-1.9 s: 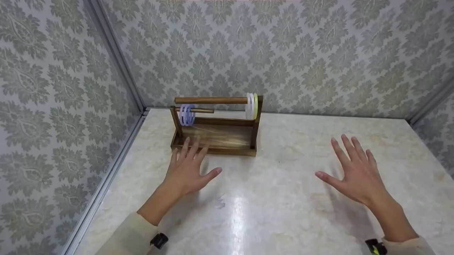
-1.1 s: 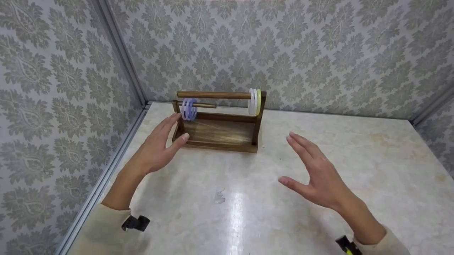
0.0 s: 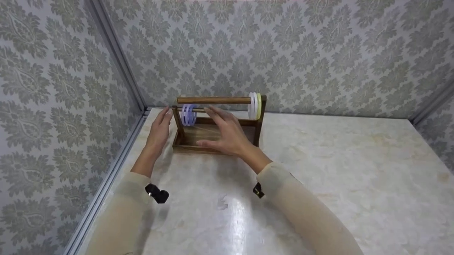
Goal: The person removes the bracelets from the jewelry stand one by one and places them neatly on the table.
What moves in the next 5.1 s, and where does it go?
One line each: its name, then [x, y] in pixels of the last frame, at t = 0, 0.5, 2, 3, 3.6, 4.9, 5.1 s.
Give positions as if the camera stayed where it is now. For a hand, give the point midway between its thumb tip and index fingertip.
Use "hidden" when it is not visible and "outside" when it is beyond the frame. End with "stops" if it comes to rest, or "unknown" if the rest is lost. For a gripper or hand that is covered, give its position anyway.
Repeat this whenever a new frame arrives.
blue bangle: [193, 115] [193, 115] [193, 115] [207, 115] [214, 118] [206, 170] [206, 173]
left hand: [165, 107] [168, 106] [175, 108] stops
right hand: [198, 124] [192, 116] [189, 115] [200, 115] [208, 117] [200, 170] [201, 172]

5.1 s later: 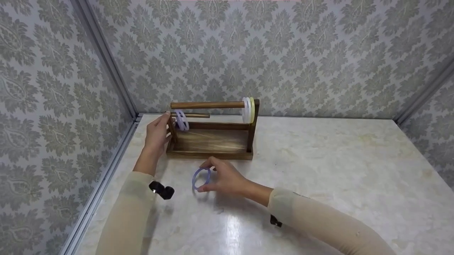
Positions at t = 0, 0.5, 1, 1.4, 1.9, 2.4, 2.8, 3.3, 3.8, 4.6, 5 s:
right hand: [196, 178] [201, 172] [203, 172] [203, 175] [204, 175] [203, 175] [203, 175] [204, 175] [202, 162] [190, 133] [181, 123]

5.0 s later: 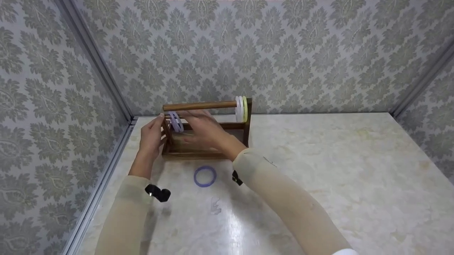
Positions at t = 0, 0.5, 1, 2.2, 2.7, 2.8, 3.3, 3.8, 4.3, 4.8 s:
pale lavender bangle: [178, 122] [178, 122] [180, 123] [187, 121] [192, 122] [193, 122] [194, 122] [201, 123] [205, 127] [211, 145]
right hand: [175, 125] [168, 121] [169, 122] [179, 122] [183, 122] [185, 121] [186, 122] [193, 120] [199, 126] [205, 145]

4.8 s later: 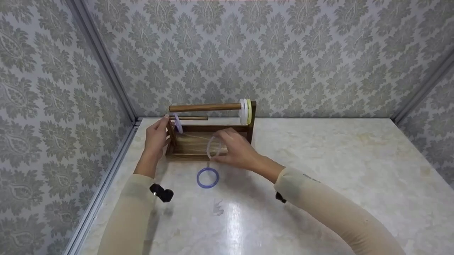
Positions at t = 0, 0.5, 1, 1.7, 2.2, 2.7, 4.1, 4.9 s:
pale lavender bangle: [214, 147] [226, 161] [231, 173] [229, 174] [230, 175] stops
right hand: [209, 146] [220, 161] [225, 172] [223, 172] [225, 173] [225, 176] [226, 175] [221, 165]

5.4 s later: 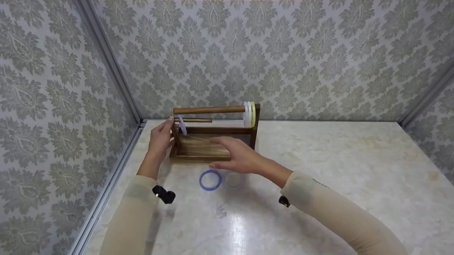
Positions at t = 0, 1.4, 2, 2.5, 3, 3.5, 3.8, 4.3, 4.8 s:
pale lavender bangle: [182, 125] [182, 125] [184, 127] [190, 127] [201, 126] [202, 126] [203, 128] [213, 129] [215, 142]
right hand: [205, 151] [178, 127] [178, 127] [184, 126] [193, 125] [196, 126] [197, 125] [206, 126] [210, 140]

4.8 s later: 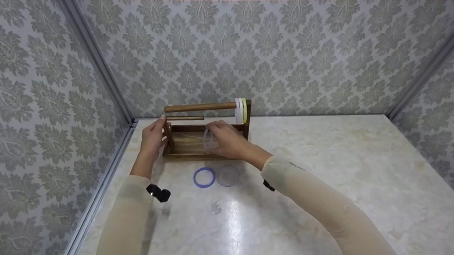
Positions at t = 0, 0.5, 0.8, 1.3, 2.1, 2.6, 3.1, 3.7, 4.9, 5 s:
pale lavender bangle: [208, 140] [226, 156] [240, 161] [251, 170] [251, 173] stops
left hand: [163, 118] [162, 116] [163, 118] [163, 118] [163, 118] [163, 118] [164, 118] [163, 117] [142, 116] [133, 114]
right hand: [203, 137] [220, 156] [233, 160] [245, 166] [244, 170] [246, 173] [247, 173] [246, 173] [249, 161] [251, 155]

